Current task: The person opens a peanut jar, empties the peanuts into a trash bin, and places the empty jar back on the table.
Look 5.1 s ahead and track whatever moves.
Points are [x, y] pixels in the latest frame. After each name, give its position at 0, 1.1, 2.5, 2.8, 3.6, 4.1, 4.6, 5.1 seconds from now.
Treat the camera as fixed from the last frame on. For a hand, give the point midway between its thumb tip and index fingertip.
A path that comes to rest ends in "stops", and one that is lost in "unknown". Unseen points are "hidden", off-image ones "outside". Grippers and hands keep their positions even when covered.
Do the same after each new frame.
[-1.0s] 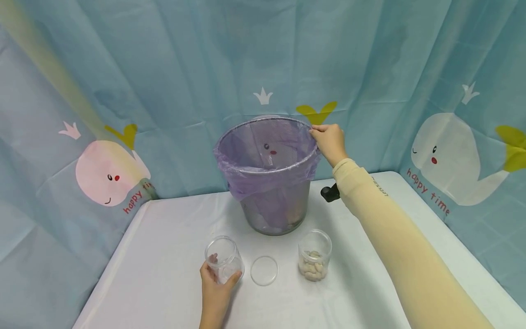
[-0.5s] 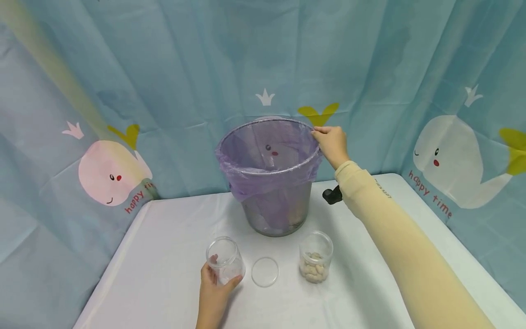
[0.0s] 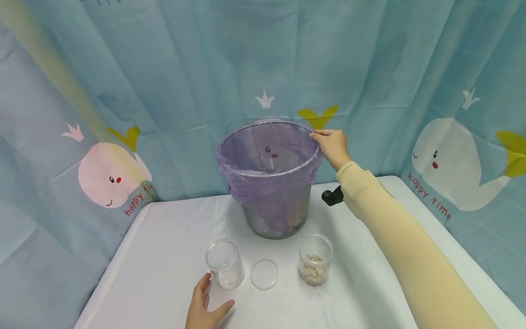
left hand: [214, 291] [236, 308] [280, 272] [285, 269] [299, 265] [301, 264] [303, 265] [305, 266]
right hand: [308, 132] [335, 169] [324, 224] [320, 232] [316, 242] [314, 244] [312, 248] [311, 250]

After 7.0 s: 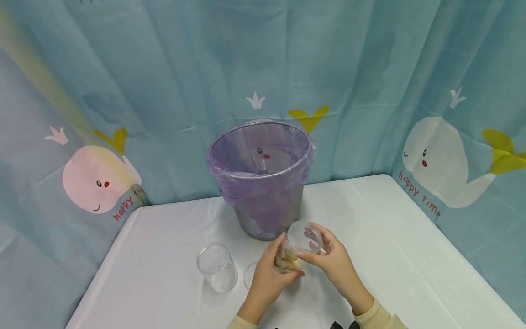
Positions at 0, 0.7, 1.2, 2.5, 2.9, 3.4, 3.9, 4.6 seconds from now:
clear plastic jar with peanuts: [294, 250] [288, 247] [288, 247] [281, 244] [286, 246] stops
left hand: [289, 254] [280, 249] [279, 249] [273, 247] [277, 249] [281, 250] stops

